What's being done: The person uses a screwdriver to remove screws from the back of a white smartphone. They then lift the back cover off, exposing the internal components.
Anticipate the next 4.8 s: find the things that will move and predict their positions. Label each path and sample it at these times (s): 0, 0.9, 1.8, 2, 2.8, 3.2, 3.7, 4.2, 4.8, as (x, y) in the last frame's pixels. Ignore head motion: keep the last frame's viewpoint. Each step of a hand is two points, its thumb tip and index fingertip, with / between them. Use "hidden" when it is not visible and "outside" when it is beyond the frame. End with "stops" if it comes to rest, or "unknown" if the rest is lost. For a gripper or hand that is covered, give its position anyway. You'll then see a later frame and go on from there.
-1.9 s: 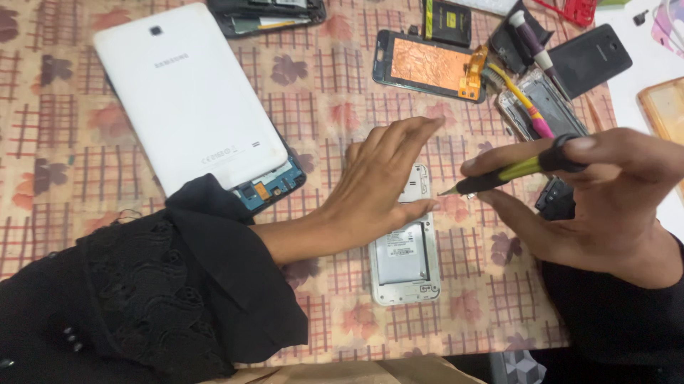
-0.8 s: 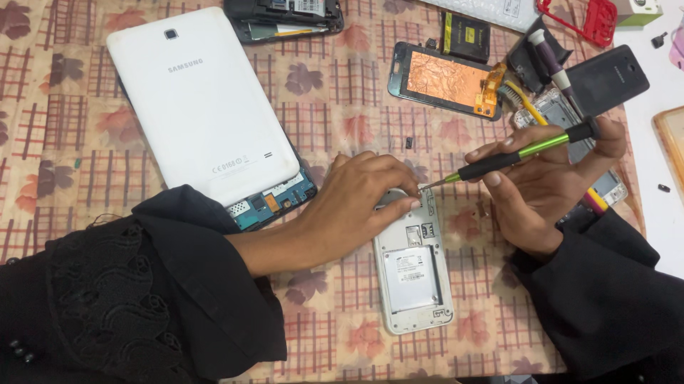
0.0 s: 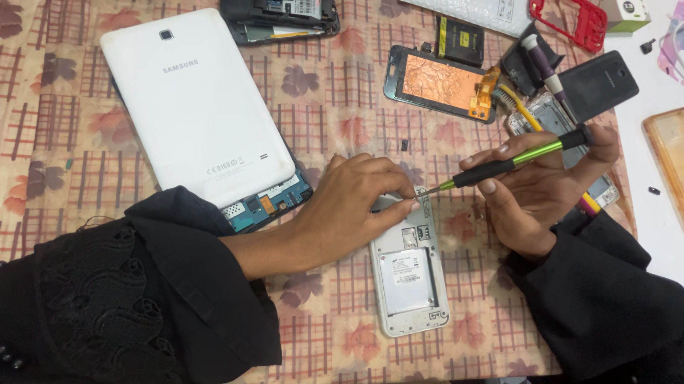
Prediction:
green and black screwdriver: (517, 161) (518, 163) (516, 178) (516, 178) (504, 219) (482, 241) (464, 248) (434, 256) (424, 255)
left hand: (411, 207)/(403, 204) (410, 208)/(405, 204) (408, 213)/(408, 210) (409, 220)/(408, 207) (398, 156)/(414, 175) (395, 156)/(412, 177) (398, 157)/(414, 178) (398, 157)/(412, 177) (393, 152)/(409, 168)
right hand: (489, 175)/(581, 135) (490, 176)/(581, 142) (451, 198)/(463, 207) (458, 199)/(467, 207) (462, 232)/(585, 212) (450, 249)/(559, 240) (442, 263)/(535, 236) (400, 280)/(407, 248) (403, 267)/(438, 249)

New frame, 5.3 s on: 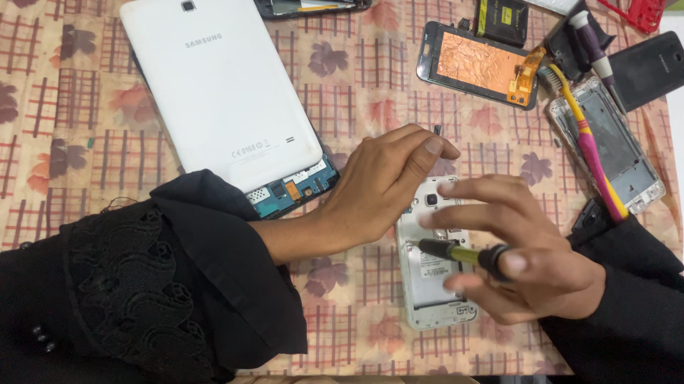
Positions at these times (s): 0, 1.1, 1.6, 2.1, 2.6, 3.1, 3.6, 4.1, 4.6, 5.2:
green and black screwdriver: (462, 254) (483, 231) (477, 255) (465, 281) (475, 272) (470, 291) (473, 277) (440, 336) (444, 323) (528, 267)
white smartphone with exposed battery bay: (435, 253) (435, 253) (435, 253) (435, 253) (435, 253) (435, 253) (436, 245) (436, 235) (430, 215) (425, 197)
left hand: (440, 140)/(451, 159) (437, 138)/(447, 155) (443, 137)/(453, 156) (438, 137)/(451, 154) (447, 213)/(464, 164) (442, 223)/(454, 182) (446, 224)/(450, 184) (434, 231)/(459, 186) (432, 207)/(455, 170) (426, 188)/(446, 150)
right hand: (450, 286)/(484, 249) (446, 275)/(496, 221) (461, 268)/(474, 265) (503, 322)/(436, 265) (519, 292)/(439, 244) (518, 335)/(440, 263) (462, 295)/(484, 305) outside/(446, 352) (441, 346)/(437, 350) (494, 267)/(623, 266)

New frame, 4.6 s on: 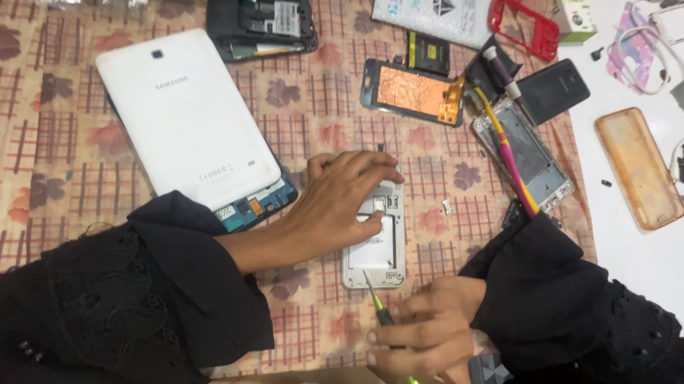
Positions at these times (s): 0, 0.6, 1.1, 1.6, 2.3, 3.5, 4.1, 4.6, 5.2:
green and black screwdriver: (388, 325) (455, 266) (474, 283) (461, 290) (423, 261) (423, 267) (427, 266) (421, 266) (429, 257)
white smartphone with exposed battery bay: (375, 224) (369, 207) (371, 204) stops
left hand: (377, 216)/(394, 181) (369, 199)/(383, 164) (369, 197)/(371, 133) (370, 196)/(372, 133) (394, 254)/(384, 150) (397, 258)/(388, 151) stops
right hand: (386, 347)/(382, 352) (430, 268)/(526, 259) (447, 287)/(525, 286) (427, 287)/(488, 288) (407, 277)/(453, 258) (426, 283)/(460, 259) (430, 275)/(456, 257) (415, 285)/(448, 273) (426, 274)/(475, 249)

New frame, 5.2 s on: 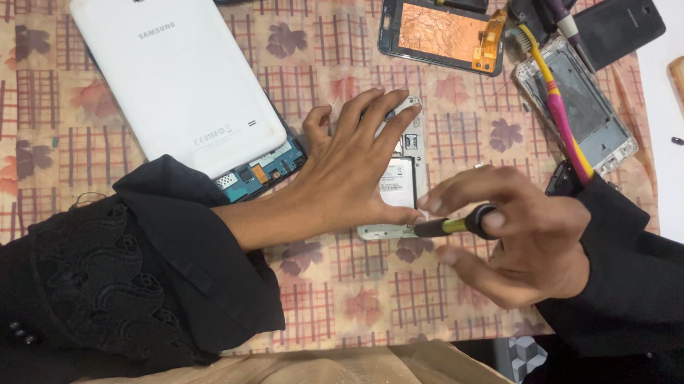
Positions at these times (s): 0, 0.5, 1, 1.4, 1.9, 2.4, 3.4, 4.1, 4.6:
green and black screwdriver: (453, 226) (446, 243) (453, 237) (475, 244) (466, 243) (466, 249) (466, 243) (453, 233) (471, 238)
left hand: (415, 231)/(410, 111) (415, 230)/(411, 113) (415, 230)/(411, 115) (414, 229)/(412, 117) (415, 189)/(421, 135) (411, 184)/(419, 133) (411, 181)/(417, 128) stops
right hand: (449, 244)/(509, 215) (431, 267)/(470, 246) (441, 264)/(477, 225) (467, 275)/(508, 237) (457, 271)/(508, 236) (450, 270)/(502, 236) (454, 260)/(493, 248) (448, 254)/(502, 225) (467, 268)/(456, 247)

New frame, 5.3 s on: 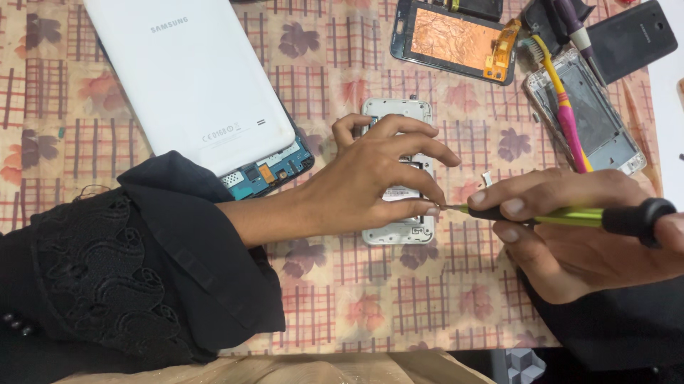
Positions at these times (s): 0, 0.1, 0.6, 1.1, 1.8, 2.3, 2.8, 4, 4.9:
green and black screwdriver: (556, 217) (553, 215) (577, 254) (565, 265) (500, 220) (445, 187) (453, 183) (497, 236) (480, 232)
left hand: (432, 219)/(431, 213) (429, 222)/(430, 211) (438, 209)/(442, 200) (431, 202)/(449, 192) (423, 197)/(423, 193) (428, 185)/(431, 168) (430, 186)/(425, 169) (410, 247)/(438, 167) (408, 237)/(438, 167)
right hand: (516, 214)/(636, 182) (502, 236)/(507, 191) (514, 228)/(537, 212) (499, 243)/(527, 230) (483, 221)/(488, 183) (449, 215)/(441, 175) (467, 207)/(454, 171) (502, 256)/(540, 219) (489, 257)/(508, 216)

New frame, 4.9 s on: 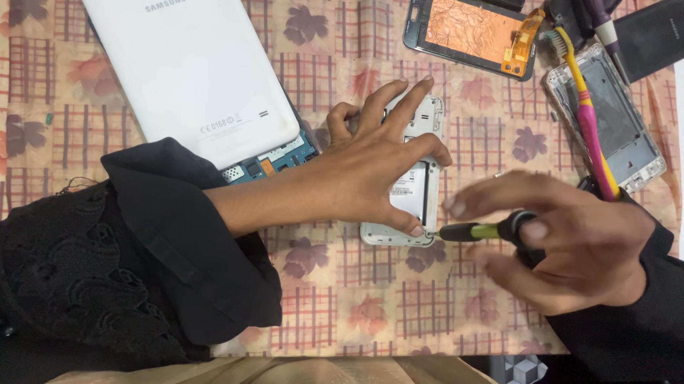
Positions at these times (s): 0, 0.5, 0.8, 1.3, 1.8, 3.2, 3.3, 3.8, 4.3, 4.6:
green and black screwdriver: (484, 231) (484, 227) (486, 236) (494, 201) (484, 209) (498, 234) (495, 231) (476, 235) (469, 257) (467, 253)
right hand: (492, 258)/(514, 216) (470, 252)/(530, 201) (477, 255)/(531, 230) (493, 209)/(542, 175) (470, 240)/(539, 187) (490, 250)/(526, 229) (479, 241)/(541, 210) (482, 257)/(447, 233) (444, 268)/(506, 243) (441, 258)/(503, 243)

